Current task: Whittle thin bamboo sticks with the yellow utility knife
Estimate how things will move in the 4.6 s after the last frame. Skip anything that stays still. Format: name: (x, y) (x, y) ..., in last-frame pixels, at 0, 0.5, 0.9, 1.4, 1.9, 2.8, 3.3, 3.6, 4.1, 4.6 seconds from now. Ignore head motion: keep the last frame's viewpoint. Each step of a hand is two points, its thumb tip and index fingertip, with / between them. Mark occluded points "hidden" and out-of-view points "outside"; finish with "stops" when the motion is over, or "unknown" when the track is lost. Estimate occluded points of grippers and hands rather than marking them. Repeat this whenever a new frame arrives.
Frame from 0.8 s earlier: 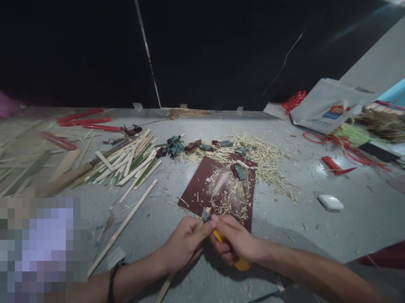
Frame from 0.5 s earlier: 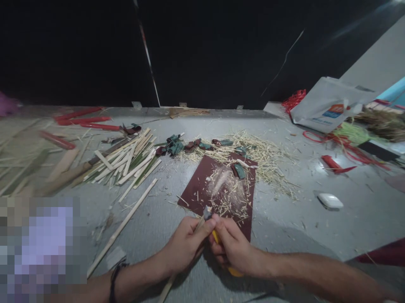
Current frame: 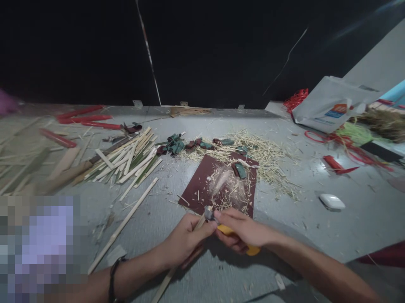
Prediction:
yellow utility knife: (232, 233) (237, 231) (238, 231) (228, 234) (238, 203) (232, 235) (223, 236) (226, 236) (228, 237) (222, 241)
left hand: (221, 222)/(211, 248) (224, 227)/(224, 246) (224, 228)/(222, 250) (216, 216)/(209, 243) (213, 216)/(194, 247) (218, 225)/(202, 251) (219, 220)/(213, 246) (218, 219)/(209, 245) (221, 227)/(204, 250) (219, 225)/(212, 247)
right hand: (211, 211)/(221, 237) (215, 223)/(228, 239) (218, 223)/(232, 241) (214, 206)/(217, 228) (235, 180)/(231, 196) (215, 218)/(224, 241) (214, 215)/(217, 239) (212, 211)/(217, 238) (212, 215)/(219, 239) (215, 212)/(214, 238)

